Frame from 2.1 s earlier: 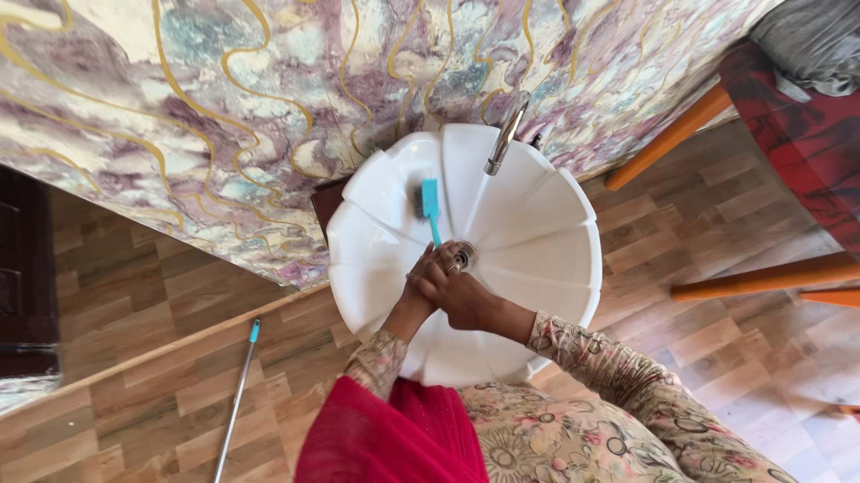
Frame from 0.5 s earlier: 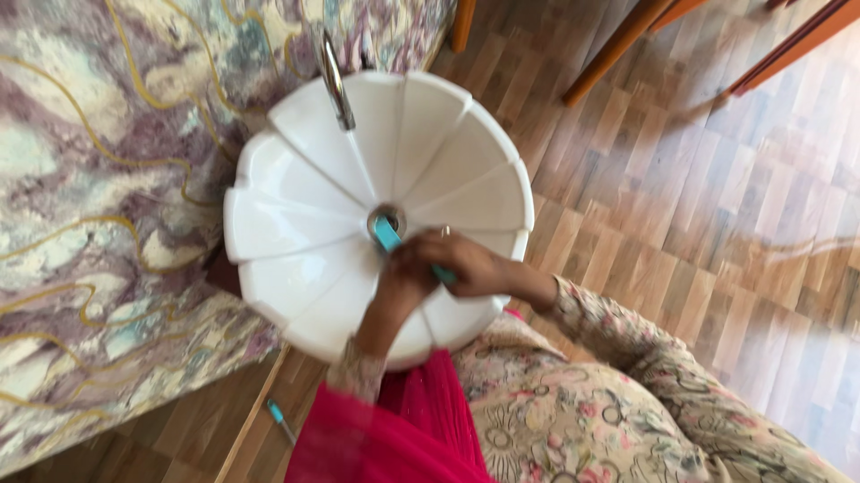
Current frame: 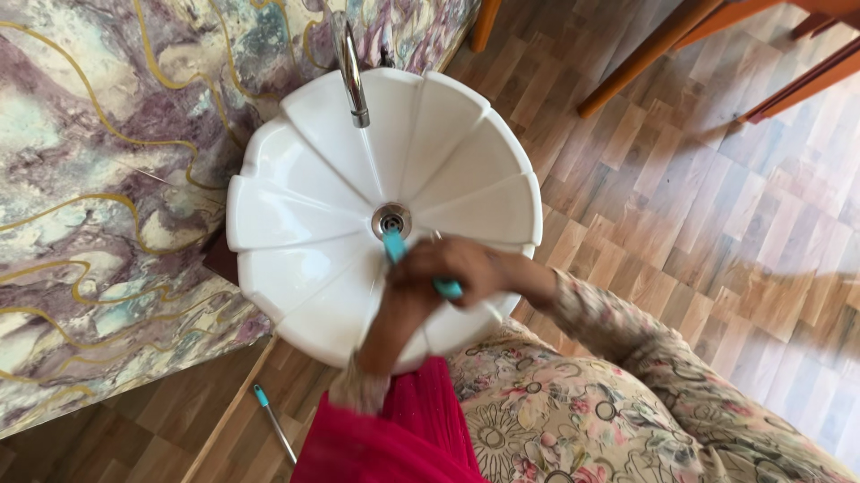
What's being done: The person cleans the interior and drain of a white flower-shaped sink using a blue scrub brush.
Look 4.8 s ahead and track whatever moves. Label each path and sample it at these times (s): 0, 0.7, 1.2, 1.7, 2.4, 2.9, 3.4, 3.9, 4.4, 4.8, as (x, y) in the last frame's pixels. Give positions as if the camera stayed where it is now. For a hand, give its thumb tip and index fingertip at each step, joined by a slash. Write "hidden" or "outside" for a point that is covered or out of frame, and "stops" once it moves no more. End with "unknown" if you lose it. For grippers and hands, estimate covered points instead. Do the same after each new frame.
blue scrub brush: (415, 263) (388, 279) (389, 260) (404, 274) (403, 314) (394, 289) (405, 277) (411, 255) (407, 261) (413, 292)
left hand: (454, 290)/(456, 270) (447, 296)/(448, 275) (432, 284)/(430, 262) (445, 288)/(445, 271) (453, 313)/(451, 308) (441, 280)/(433, 284) (451, 257)/(448, 257) (470, 278)/(460, 260) (454, 246)/(444, 236) (465, 268)/(448, 254)
right hand: (438, 298)/(392, 283) (422, 327)/(363, 324) (419, 319)/(362, 298) (425, 320)/(374, 311) (431, 302)/(437, 312) (415, 281)/(417, 293) (435, 272)/(440, 274) (440, 310)/(437, 312) (433, 261)/(429, 270) (441, 271)/(447, 288)

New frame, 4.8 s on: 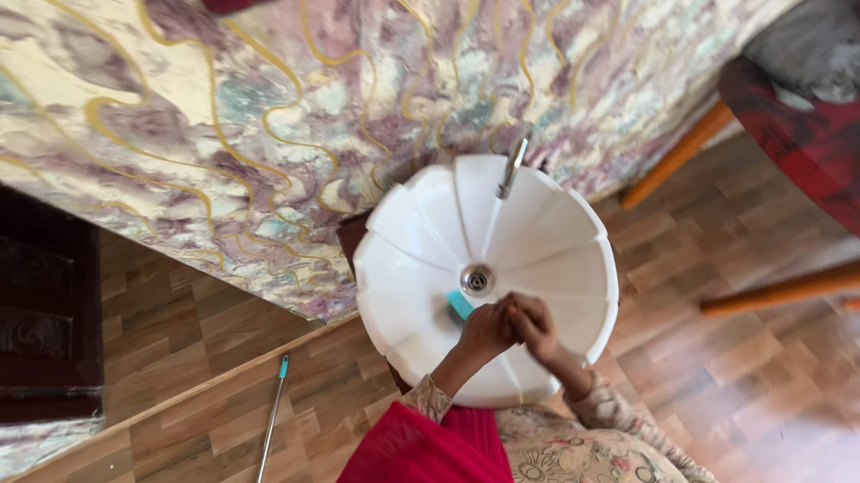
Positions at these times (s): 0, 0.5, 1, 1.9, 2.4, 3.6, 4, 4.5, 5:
blue scrub brush: (474, 317) (482, 322) (517, 314) (533, 276) (532, 289) (519, 297) (532, 295) (543, 302) (541, 316)
left hand: (523, 330)/(515, 311) (517, 344)/(512, 342) (557, 319)/(552, 322) (564, 263)/(558, 267) (556, 276)/(549, 285) (541, 283)/(537, 287) (545, 302)/(537, 289) (545, 321)/(542, 303) (546, 338)/(545, 323)
right hand: (509, 307)/(505, 323) (493, 343)/(491, 348) (582, 398)/(553, 374) outside (615, 404)/(591, 398) (619, 374)/(620, 372) (547, 304)/(545, 298) (572, 324)/(552, 317) (565, 337)/(538, 328)

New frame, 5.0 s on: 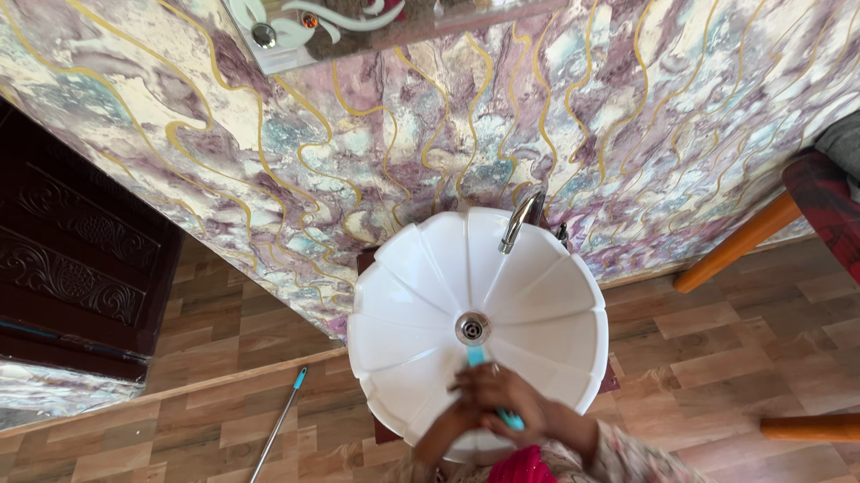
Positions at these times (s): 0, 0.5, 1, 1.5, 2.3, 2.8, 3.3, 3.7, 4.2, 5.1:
blue scrub brush: (489, 385) (487, 381) (494, 357) (493, 353) (491, 389) (455, 384) (483, 369) (525, 345) (520, 344) (554, 368)
left hand: (503, 409)/(507, 393) (502, 404)/(506, 393) (522, 383)/(519, 363) (527, 384)/(521, 360) (521, 414)/(517, 388) (506, 389)/(501, 369) (518, 386)/(510, 362) (543, 369)/(537, 346) (547, 363)/(534, 337) (582, 372)/(568, 354)
right hand: (481, 415)/(457, 397) (484, 411)/(462, 405) (509, 389)/(481, 377) (520, 401)/(494, 380) (505, 427)/(482, 406) (476, 408)/(450, 391) (503, 418)/(476, 395) (525, 384)/(502, 361) (543, 377)/(519, 359) (580, 391)/(555, 378)

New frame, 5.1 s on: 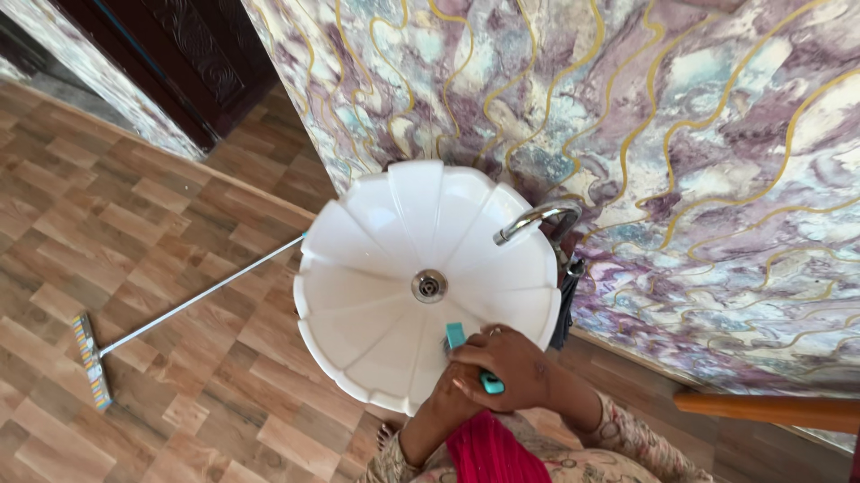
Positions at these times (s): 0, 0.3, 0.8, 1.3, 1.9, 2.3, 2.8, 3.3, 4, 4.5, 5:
blue scrub brush: (469, 357) (416, 314) (375, 333) (378, 339) (437, 366) (419, 335) (437, 336) (465, 353) (467, 336) (458, 374) (405, 335)
left hand: (497, 384)/(496, 360) (447, 339)/(442, 327) (411, 367)/(415, 334) (415, 371)/(422, 347) (464, 394)/(473, 372) (451, 372)/(455, 348) (463, 363)/(464, 339) (482, 388)/(485, 363) (486, 367)/(486, 343) (487, 363)/(489, 350) (431, 355)/(431, 347)
right hand: (465, 383)/(456, 359) (420, 353)/(409, 331) (363, 377)/(360, 346) (382, 374)/(373, 346) (441, 399)/(430, 357) (419, 377)/(409, 333) (426, 362)/(416, 336) (434, 363)/(437, 348) (445, 361)/(443, 340) (476, 385)/(459, 354) (415, 353)/(400, 317)

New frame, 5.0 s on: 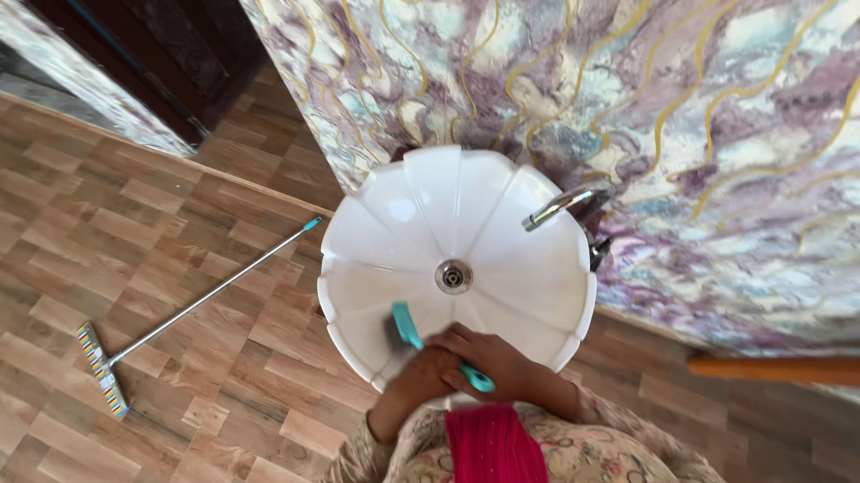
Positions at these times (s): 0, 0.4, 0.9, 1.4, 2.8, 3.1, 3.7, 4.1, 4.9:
blue scrub brush: (430, 352) (405, 335) (408, 286) (413, 290) (465, 237) (461, 235) (443, 251) stops
left hand: (456, 366)/(454, 357) (443, 365)/(439, 358) (415, 310)/(420, 283) (418, 304)/(420, 280) (405, 305)/(387, 274) stops
right hand: (449, 376)/(430, 339) (427, 363)/(412, 323) (414, 331)/(425, 286) (443, 327)/(429, 294) (459, 263)/(466, 237) (457, 260)/(461, 234) (451, 269)/(456, 244) (455, 273)/(451, 258) (454, 270)/(457, 268)

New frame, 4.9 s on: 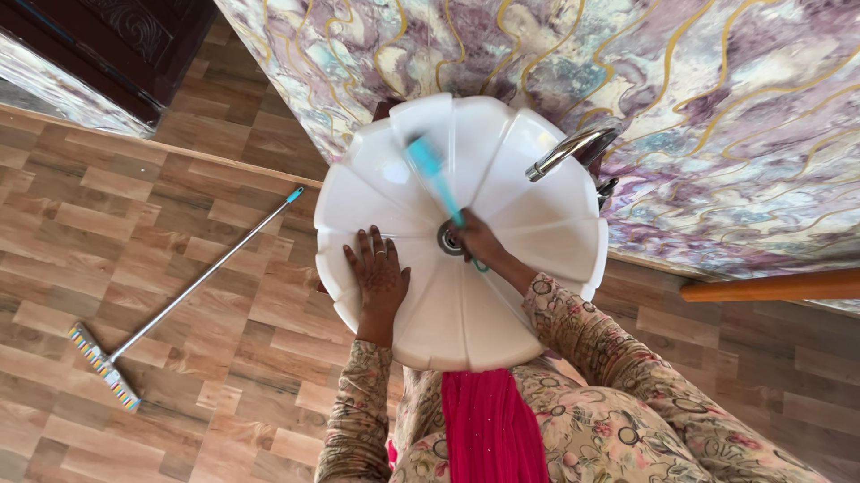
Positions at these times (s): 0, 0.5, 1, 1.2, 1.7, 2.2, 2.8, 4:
blue scrub brush: (447, 203) (453, 202) (451, 225) (496, 179) (520, 178) (550, 183) (547, 253) (499, 298)
left hand: (408, 270)/(386, 239) (410, 264)/(389, 234) (413, 262)/(394, 234) (412, 265)/(394, 237) (415, 269)/(397, 242) (414, 271)/(397, 247) (416, 273)/(400, 249) (514, 321)/(513, 298)
right hand: (457, 225)/(459, 223) (466, 217)/(462, 213) (463, 234)/(459, 230) (497, 202)/(499, 184) (533, 198)/(527, 173) (547, 228)/(536, 201) (564, 270)/(542, 244) (491, 332)/(475, 320)

